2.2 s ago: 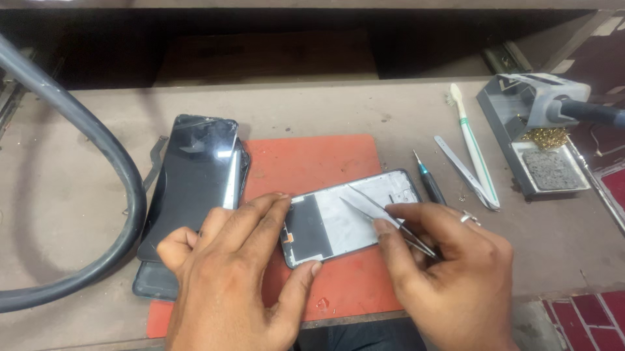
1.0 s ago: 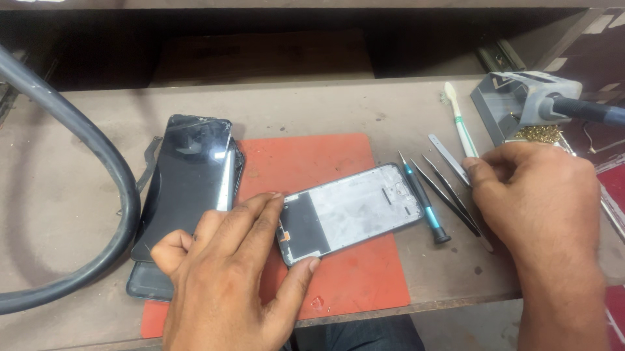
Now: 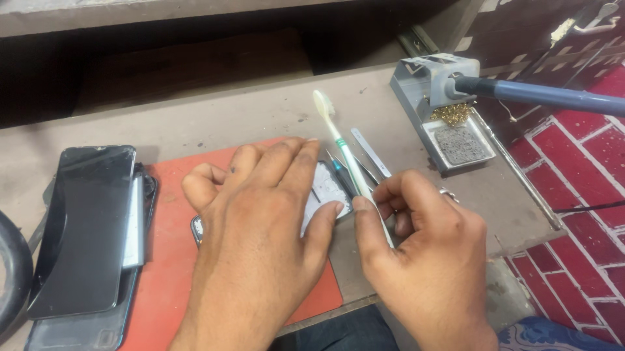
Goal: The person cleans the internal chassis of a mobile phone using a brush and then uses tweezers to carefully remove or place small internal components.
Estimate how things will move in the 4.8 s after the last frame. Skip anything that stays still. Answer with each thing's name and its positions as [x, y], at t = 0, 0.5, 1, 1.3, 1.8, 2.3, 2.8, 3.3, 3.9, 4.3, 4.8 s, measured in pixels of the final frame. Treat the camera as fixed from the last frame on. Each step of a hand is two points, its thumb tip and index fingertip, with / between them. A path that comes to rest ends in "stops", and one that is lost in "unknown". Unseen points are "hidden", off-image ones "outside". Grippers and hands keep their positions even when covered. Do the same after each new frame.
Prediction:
phone chassis: [314, 198] [279, 217] [273, 218] stops
white and green toothbrush: [352, 164] [300, 201] [254, 248] [341, 199] [300, 224] [276, 237] [298, 235] [330, 221] [291, 237] [380, 194] [370, 223]
left hand: [333, 208]/[311, 144] [265, 262]/[222, 186] [246, 278]/[164, 193] [247, 277]/[160, 191] [244, 271]/[172, 193] [244, 270]/[182, 193] [240, 274]/[184, 200] [240, 277]/[181, 202] stops
right hand: [363, 206]/[380, 202] [339, 240]/[325, 204] [284, 268]/[276, 242] [357, 221]/[357, 198] [323, 244]/[318, 221] [299, 258]/[295, 233] [317, 253]/[318, 233] [349, 245]/[348, 221] [313, 260]/[311, 236] [398, 214]/[404, 192] [388, 244]/[389, 220]

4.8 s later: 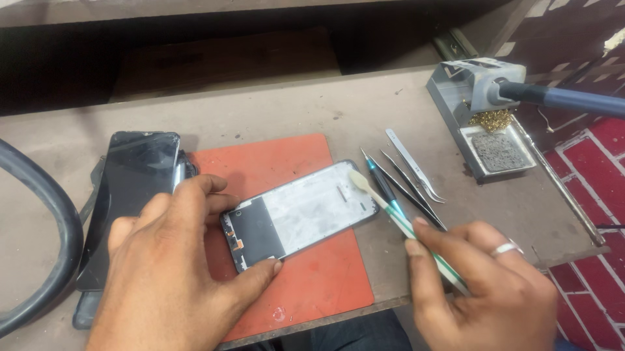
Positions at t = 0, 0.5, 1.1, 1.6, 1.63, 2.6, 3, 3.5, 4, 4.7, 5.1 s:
white and green toothbrush: [402, 222] [400, 184] [401, 184] [388, 194] [390, 187] [347, 224] [399, 192] [393, 197] [374, 203] [286, 235] [337, 201]
left hand: [267, 270]/[217, 193] [267, 271]/[220, 197] [267, 270]/[221, 196] [267, 269]/[220, 195] [266, 269]/[220, 196] [269, 265]/[217, 193] [266, 267]/[223, 192] [268, 267]/[224, 191] [268, 267]/[224, 190] [271, 271]/[202, 174] [269, 270]/[198, 173]
right hand: [419, 246]/[422, 222] [419, 205]/[425, 186] [416, 203]/[421, 182] [399, 210]/[405, 191] [402, 207]/[407, 189] [365, 245]/[366, 223] [415, 211]/[422, 191] [408, 216]/[412, 195] [383, 223]/[385, 207] [316, 248]/[311, 236] [360, 221]/[360, 208]

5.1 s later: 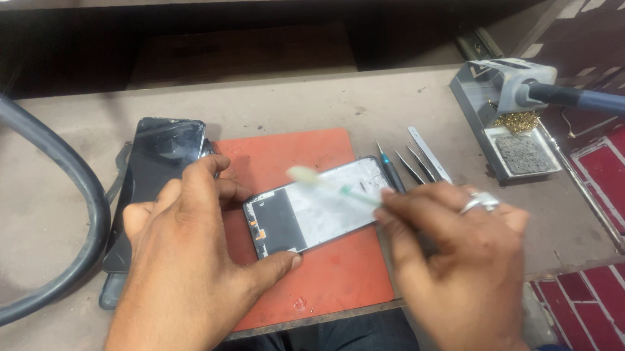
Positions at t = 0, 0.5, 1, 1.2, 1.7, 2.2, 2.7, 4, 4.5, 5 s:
phone chassis: [321, 208] [321, 208] [321, 207] [320, 208] [321, 209] [321, 208] [322, 208] [307, 219] [315, 217] [325, 213]
white and green toothbrush: [359, 196] [423, 188] [408, 200] [403, 196] [416, 195] [409, 195] [336, 224] [458, 162] stops
left hand: [287, 261]/[221, 161] [286, 261]/[224, 167] [286, 260]/[224, 174] [286, 260]/[224, 175] [286, 261]/[225, 179] [282, 264]/[232, 175] [284, 263]/[229, 173] [305, 295]/[248, 222] [262, 285]/[265, 242] [249, 214]/[266, 169]
right hand: [384, 217]/[383, 204] [442, 208]/[448, 193] [422, 224]/[424, 211] [415, 229]/[420, 214] [429, 221]/[438, 209] [422, 216]/[429, 207] [351, 250]/[356, 241] [311, 255]/[347, 203] [298, 278]/[360, 172] [349, 275]/[400, 160]

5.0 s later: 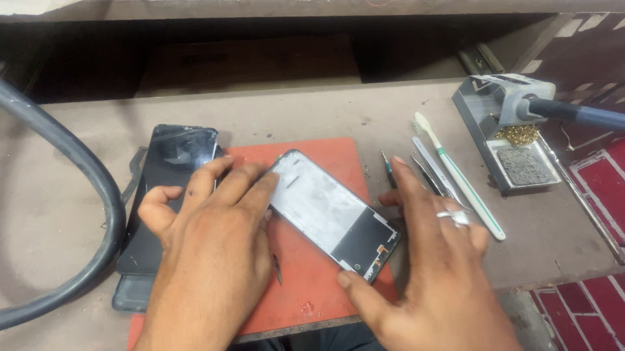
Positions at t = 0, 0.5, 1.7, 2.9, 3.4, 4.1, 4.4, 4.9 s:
phone chassis: [330, 216] [322, 208] [329, 211] [345, 207] [352, 205] [327, 207] [333, 206] [323, 213]
silver curved tweezers: [438, 175] [438, 175] [438, 175] [454, 170] [478, 159] [473, 196] [462, 190] [453, 193]
left hand: [256, 216]/[273, 173] [249, 244]/[247, 224] [300, 251]/[268, 181] [359, 235]/[344, 171] [378, 233]/[371, 168] [348, 241]/[322, 171] [364, 235]/[336, 167] [339, 246]/[325, 176]
right hand: [352, 277]/[403, 165] [382, 251]/[394, 144] [450, 210]/[459, 202] [457, 182]/[469, 186] [419, 194]/[442, 150] [438, 187]/[436, 176] [426, 181]/[427, 174] [413, 182]/[418, 179]

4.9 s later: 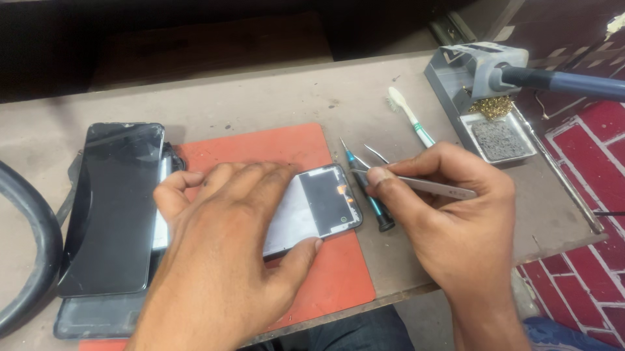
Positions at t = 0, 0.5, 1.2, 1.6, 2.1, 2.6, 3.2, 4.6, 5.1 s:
dark straight tweezers: [377, 155] [377, 155] [401, 145] [435, 185] [423, 161] stops
silver curved tweezers: [416, 184] [410, 187] [432, 185] [433, 194] [398, 187] [398, 188] [381, 197] [392, 212] [391, 205]
black and blue screwdriver: [367, 188] [367, 188] [387, 162] [411, 169] [401, 157] stops
right hand: [379, 174]/[385, 170] [373, 178]/[372, 167] [400, 173]/[391, 157] [398, 178]/[404, 156] [377, 183]/[374, 167] [373, 184]/[370, 170] [365, 192]/[363, 176] [378, 207]/[375, 190] [374, 197]/[372, 184]

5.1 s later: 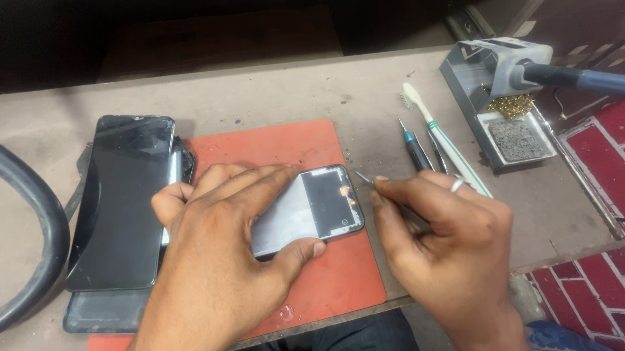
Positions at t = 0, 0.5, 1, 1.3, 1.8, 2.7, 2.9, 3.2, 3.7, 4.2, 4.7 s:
silver curved tweezers: [402, 206] [400, 220] [401, 218] [398, 210] [387, 201] [382, 211] [377, 207] [386, 200] [369, 199] [336, 185] [372, 200]
right hand: [384, 198]/[383, 184] [386, 212]/[382, 195] [389, 212]/[384, 195] [378, 200]/[378, 188] [364, 195]/[365, 185] [372, 205]/[368, 197] [369, 202]/[364, 192] [365, 196]/[361, 187] [354, 198]/[358, 193] [349, 199]/[348, 203] [357, 194]/[364, 199]

